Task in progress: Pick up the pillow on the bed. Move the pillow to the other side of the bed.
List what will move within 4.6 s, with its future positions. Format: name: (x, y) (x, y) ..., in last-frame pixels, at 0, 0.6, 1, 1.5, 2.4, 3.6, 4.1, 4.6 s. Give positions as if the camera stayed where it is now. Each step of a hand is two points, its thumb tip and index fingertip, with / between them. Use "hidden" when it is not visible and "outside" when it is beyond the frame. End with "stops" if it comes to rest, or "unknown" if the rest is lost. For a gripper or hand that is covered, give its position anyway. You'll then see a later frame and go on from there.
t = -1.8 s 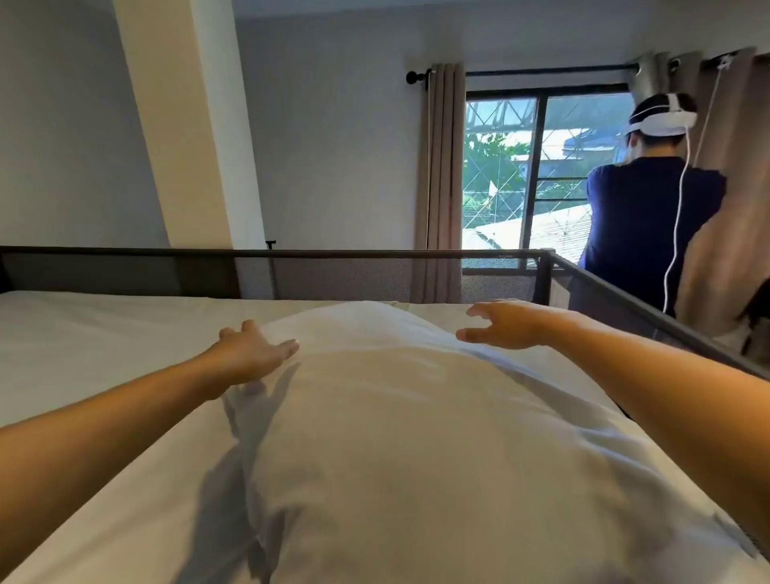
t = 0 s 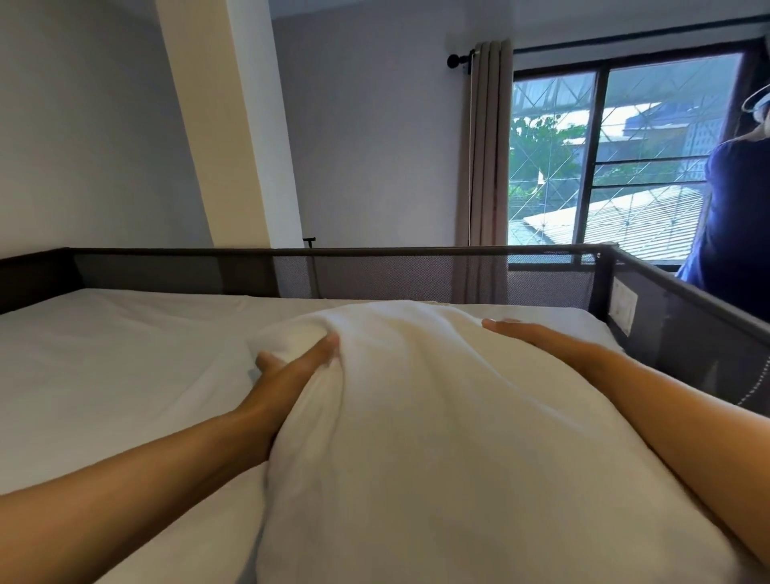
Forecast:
white pillow: (451, 434) (432, 440) (431, 441) (427, 367) hidden hidden hidden hidden
left hand: (340, 335)/(282, 336) (341, 354)/(336, 328) (353, 368)/(342, 330) (314, 280)/(310, 223) unknown
right hand: (483, 324)/(478, 329) (454, 353)/(442, 314) (444, 356)/(432, 325) (430, 260)/(418, 209) outside unknown

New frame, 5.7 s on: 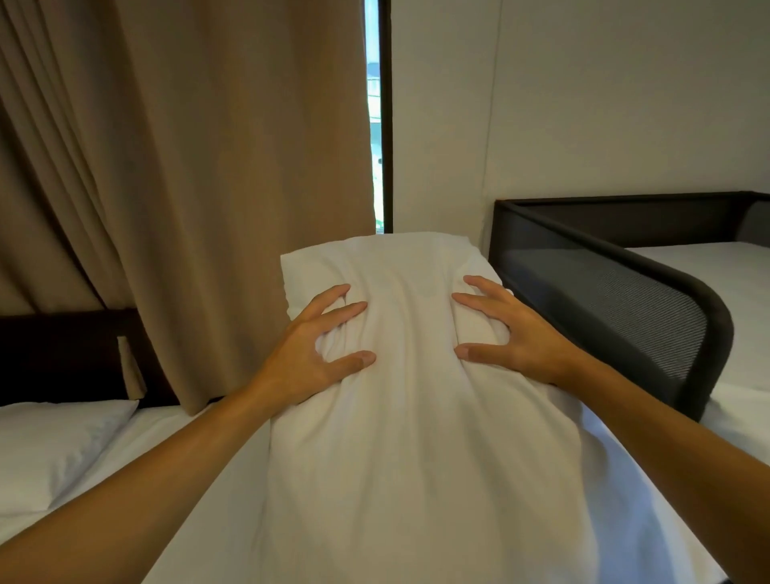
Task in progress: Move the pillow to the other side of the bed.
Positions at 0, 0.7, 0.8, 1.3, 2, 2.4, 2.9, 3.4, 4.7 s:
white pillow: (421, 415) (387, 356) (388, 350) (412, 306) (466, 250) (492, 221) (525, 204) (559, 206) (645, 205)
left hand: (373, 352)/(368, 299) (348, 308)/(351, 272) (349, 304)/(351, 268) (382, 269)/(383, 239) (435, 210)/(437, 183) (460, 180)/(463, 155) (499, 159)/(510, 139) (546, 146)/(557, 134) (652, 136)/(669, 128)
right hand: (460, 346)/(457, 289) (419, 308)/(426, 265) (419, 304)/(426, 262) (442, 270)/(446, 236) (492, 211)/(496, 180) (514, 177)/(522, 149) (553, 159)/(564, 134) (595, 149)/(610, 134) (702, 135)/(722, 128)

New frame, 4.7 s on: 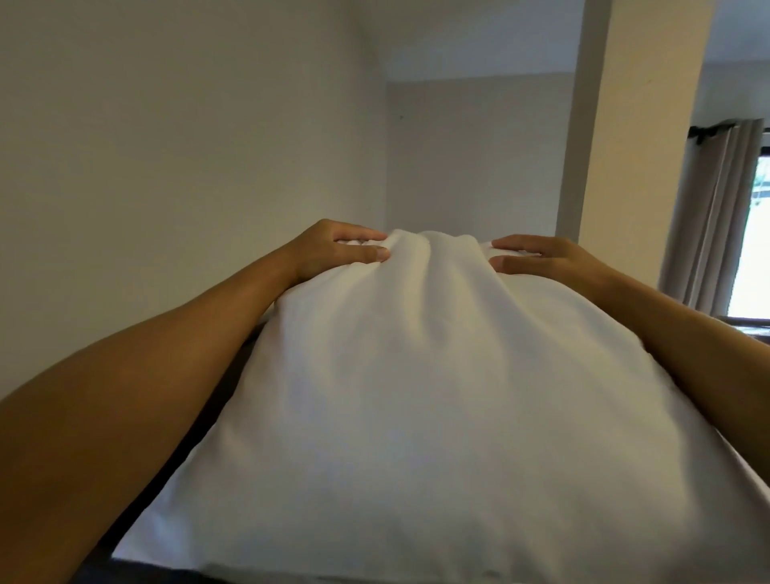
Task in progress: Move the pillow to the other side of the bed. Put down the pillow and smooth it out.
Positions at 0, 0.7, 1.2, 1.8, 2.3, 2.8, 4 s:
white pillow: (433, 391) (379, 419) (378, 442) (352, 440) (358, 445) (354, 446) (346, 442)
left hand: (386, 252)/(390, 237) (352, 323)/(365, 309) (347, 363)/(357, 348) (326, 359)/(337, 345) (327, 370)/(337, 357) (329, 367)/(333, 352) (312, 372)/(319, 354)
right hand: (494, 259)/(486, 246) (419, 341)/(432, 320) (408, 379)/(424, 357) (386, 373)/(403, 353) (396, 385)/(410, 367) (393, 384)/(406, 365) (387, 386)/(405, 370)

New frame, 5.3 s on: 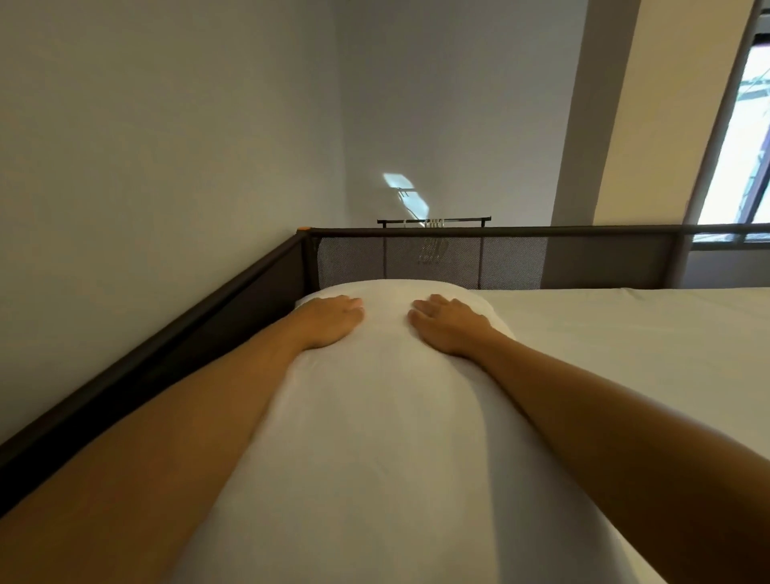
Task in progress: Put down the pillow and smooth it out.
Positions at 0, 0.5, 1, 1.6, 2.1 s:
left hand: (360, 310)/(359, 301) (352, 307)/(355, 289) (300, 337)/(301, 313) (289, 371)/(282, 334) (314, 431)/(302, 373)
right hand: (414, 310)/(416, 309) (425, 314)/(432, 302) (492, 345)/(504, 343) (534, 393)/(544, 398) (548, 519)/(525, 417)

